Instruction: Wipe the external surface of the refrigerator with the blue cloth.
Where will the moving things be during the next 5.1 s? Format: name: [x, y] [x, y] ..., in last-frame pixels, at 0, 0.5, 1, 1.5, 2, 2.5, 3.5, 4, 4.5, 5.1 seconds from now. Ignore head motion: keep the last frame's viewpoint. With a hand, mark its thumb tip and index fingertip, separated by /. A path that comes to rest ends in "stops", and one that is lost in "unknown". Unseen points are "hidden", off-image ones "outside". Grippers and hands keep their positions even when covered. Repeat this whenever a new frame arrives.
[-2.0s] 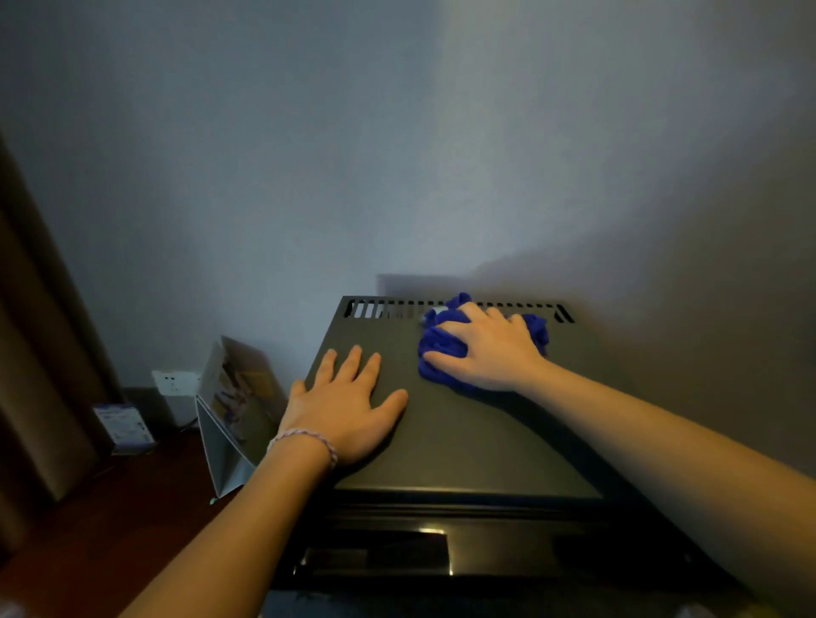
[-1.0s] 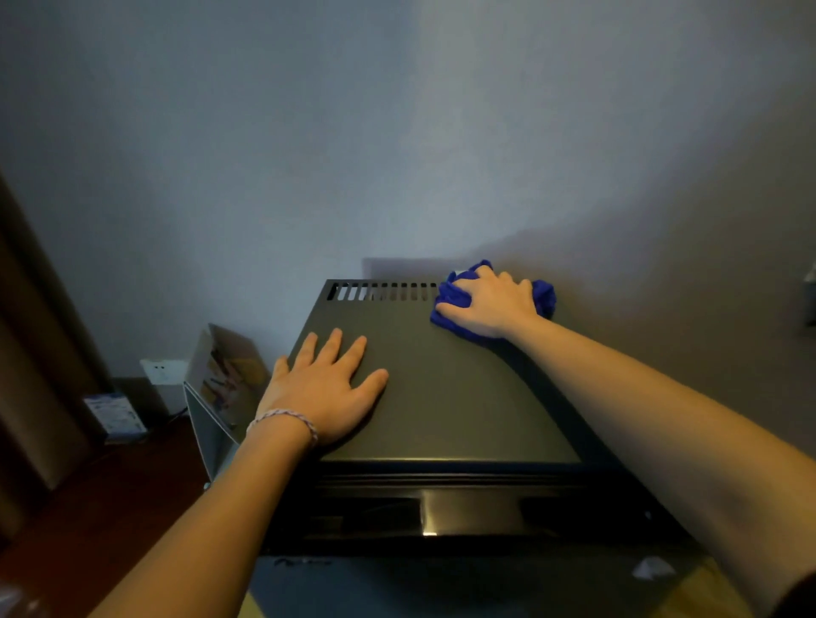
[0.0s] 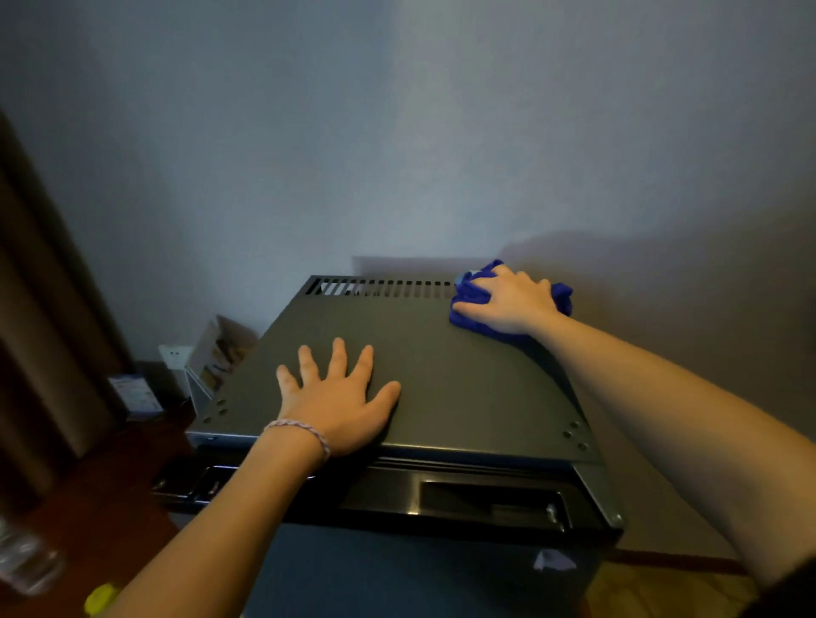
blue cloth: [507, 301] [523, 313] [561, 361] [535, 298] [547, 325] [594, 382] [550, 319] [632, 433] [560, 329] [555, 450]
left hand: [395, 380]/[371, 342] [489, 364]/[448, 331] [514, 381]/[464, 337] [519, 373]/[471, 333] [535, 348]/[501, 316] [533, 355]/[502, 323] [538, 351]/[522, 321] [540, 354]/[522, 324] [538, 316]/[521, 296] [550, 328]/[519, 302]
right hand: [454, 306]/[469, 302] [475, 318]/[480, 309] [521, 355]/[531, 352] [527, 289]/[530, 263] [540, 317]/[540, 313] [576, 377]/[600, 339] [547, 302]/[537, 298] [622, 433]/[599, 410] [550, 316]/[543, 309] [540, 443]/[536, 435]

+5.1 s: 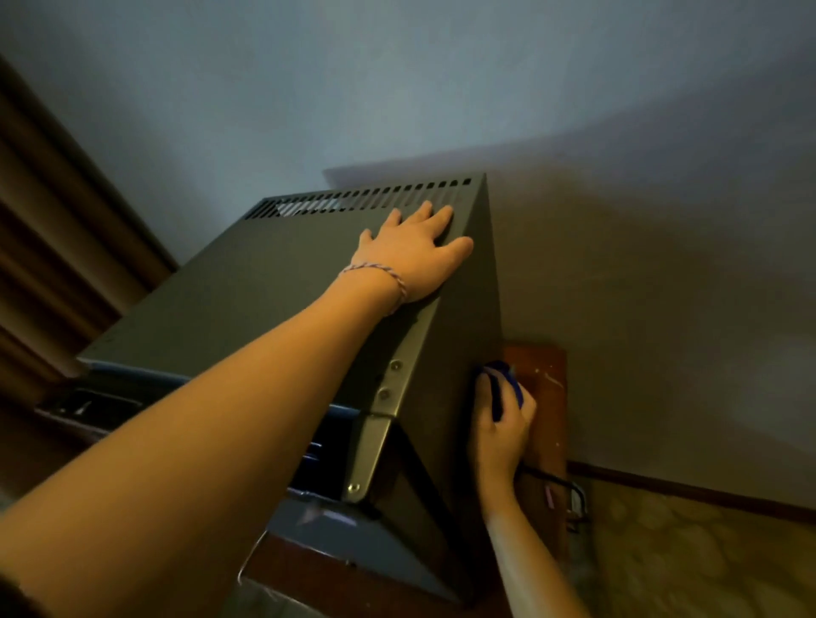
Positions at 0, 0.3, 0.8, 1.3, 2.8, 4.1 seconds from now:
blue cloth: [500, 389] [488, 325] [513, 212] [493, 365] [479, 438] [487, 511]
left hand: [470, 235]/[449, 202] [454, 229]/[449, 206] [471, 235]/[459, 197] [473, 245]/[459, 207] stops
right hand: [480, 379]/[480, 370] [470, 315]/[502, 284] [501, 195]/[498, 207] [478, 361]/[482, 344] [468, 438]/[467, 409] [476, 500]/[481, 478]

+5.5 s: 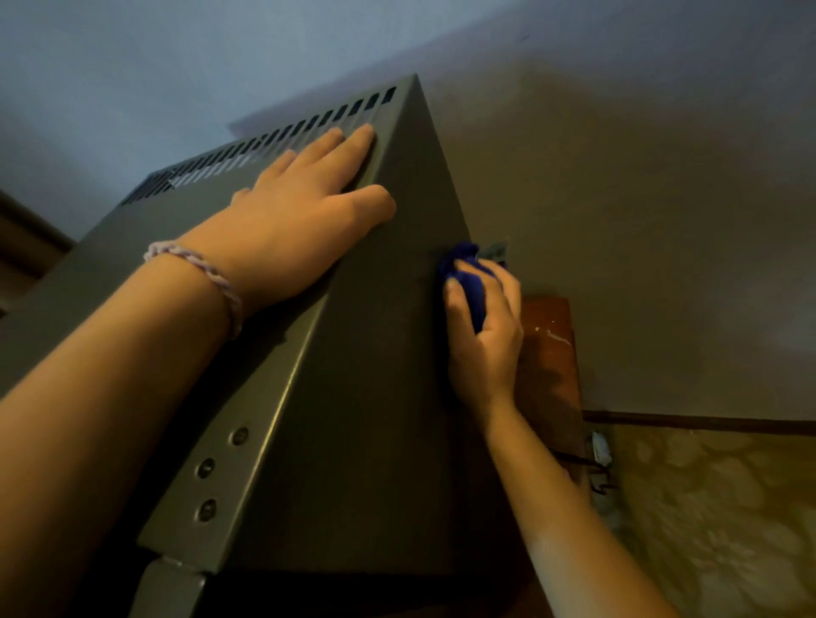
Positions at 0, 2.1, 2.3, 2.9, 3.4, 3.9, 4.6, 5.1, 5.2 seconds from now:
blue cloth: [469, 289] [504, 521] [481, 576] [489, 589] hidden outside outside outside outside
left hand: [404, 190]/[381, 115] [287, 458]/[303, 256] [290, 451]/[302, 258] [168, 504]/[244, 318] [109, 553]/[172, 378] [129, 530]/[179, 365] [81, 589]/[198, 383] [137, 529]/[209, 393] [139, 510]/[205, 389]
right hand: [456, 286]/[454, 269] [490, 495]/[498, 477] [462, 521]/[464, 485] [472, 535]/[467, 504] unknown

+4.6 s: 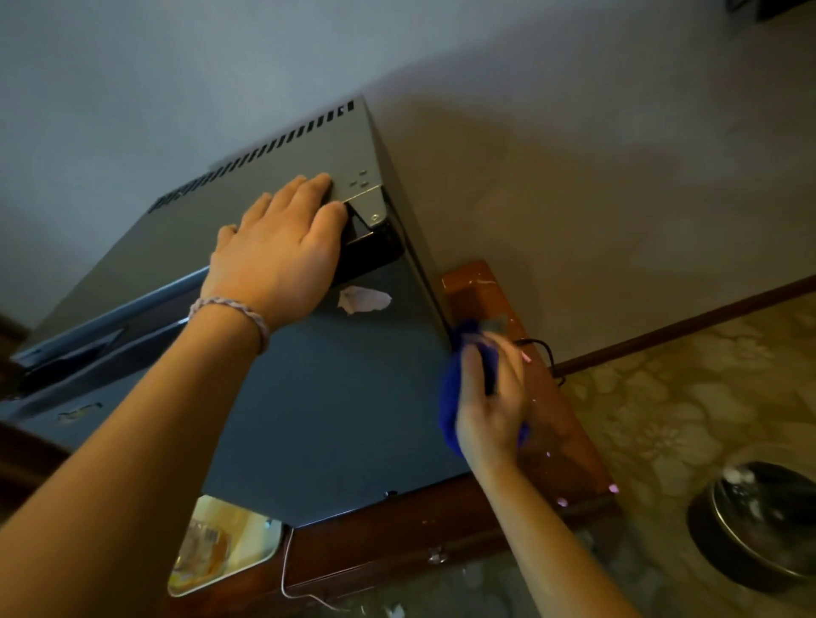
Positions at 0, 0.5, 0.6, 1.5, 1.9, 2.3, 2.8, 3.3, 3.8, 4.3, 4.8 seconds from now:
blue cloth: [472, 386] [453, 336] [477, 387] [465, 379] [491, 437] [413, 270] [493, 438] [372, 232] [160, 303] [55, 351] [105, 339]
left hand: [333, 200]/[332, 172] [338, 201]/[337, 178] [333, 200]/[335, 176] [332, 206]/[331, 223] [331, 206]/[337, 217] [332, 204]/[336, 194] [332, 204]/[333, 182] [228, 273]/[236, 222] [87, 402]/[34, 305] [78, 414]/[3, 332] [80, 422]/[55, 273]
right hand: [471, 349]/[467, 336] [450, 312]/[450, 298] [475, 361]/[472, 349] [464, 359]/[468, 342] [497, 400]/[488, 398] [408, 226]/[411, 229] [499, 399]/[490, 399] [348, 176]/[367, 170] [44, 365]/[92, 319] outside [58, 415]/[45, 367]

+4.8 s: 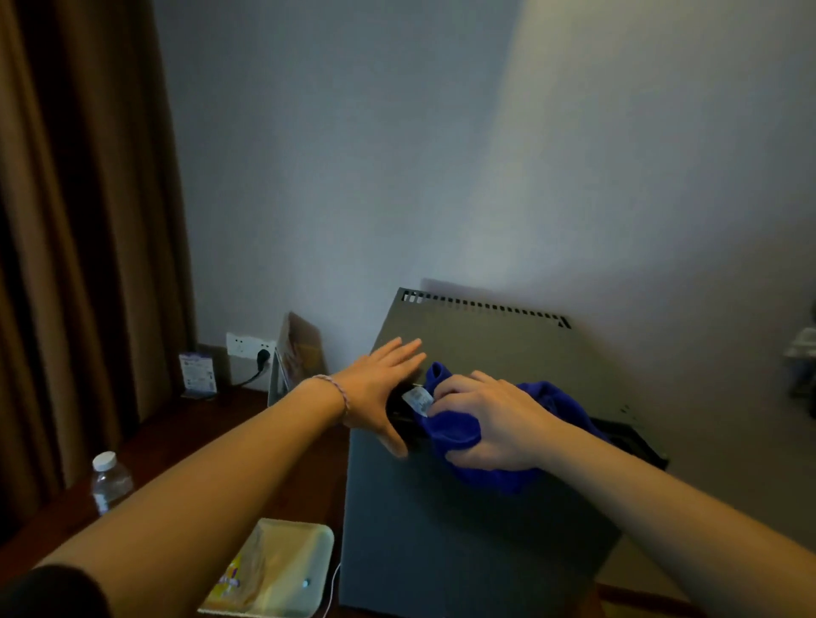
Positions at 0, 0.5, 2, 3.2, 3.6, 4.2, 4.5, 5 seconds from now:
blue cloth: [500, 429] [467, 419] [542, 438] [623, 453] [682, 467] [672, 467] [644, 465] [653, 466]
left hand: [410, 450]/[427, 347] [411, 425]/[401, 350] [386, 395]/[386, 401] [484, 391]/[467, 364] stops
right hand: [444, 452]/[424, 409] [405, 445]/[390, 405] [490, 458]/[477, 417] [572, 470]/[551, 436] [630, 485]/[616, 457] [625, 480]/[610, 457] [590, 476]/[579, 451] [604, 476]/[590, 447]

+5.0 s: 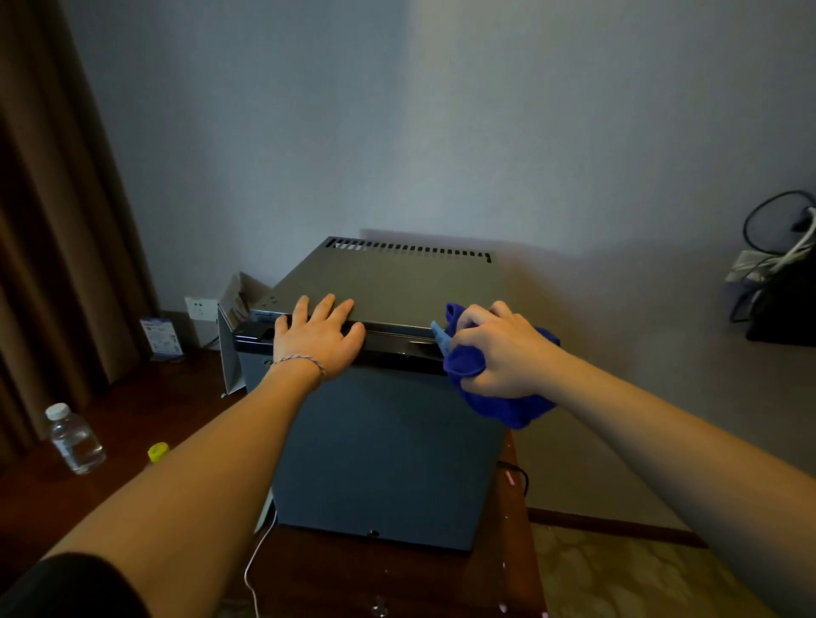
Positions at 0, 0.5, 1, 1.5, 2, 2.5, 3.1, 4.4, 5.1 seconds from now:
blue cloth: [501, 367] [464, 360] [495, 369] [432, 384] [401, 477] [293, 396] [449, 434] [465, 444] [348, 434]
left hand: [358, 320]/[350, 296] [355, 321]/[348, 296] [308, 324]/[292, 296] [276, 357]/[248, 336] [270, 448]/[272, 444] [259, 449]/[269, 451] [261, 449]/[270, 450] [258, 451]/[271, 454] [255, 450]/[266, 448]
right hand: [455, 379]/[449, 357] [398, 370]/[401, 347] [438, 381]/[447, 352] [381, 381]/[392, 348] [354, 451]/[373, 432] [232, 404]/[234, 377] [401, 407]/[428, 387] [420, 411]/[459, 395] [300, 433]/[304, 412]

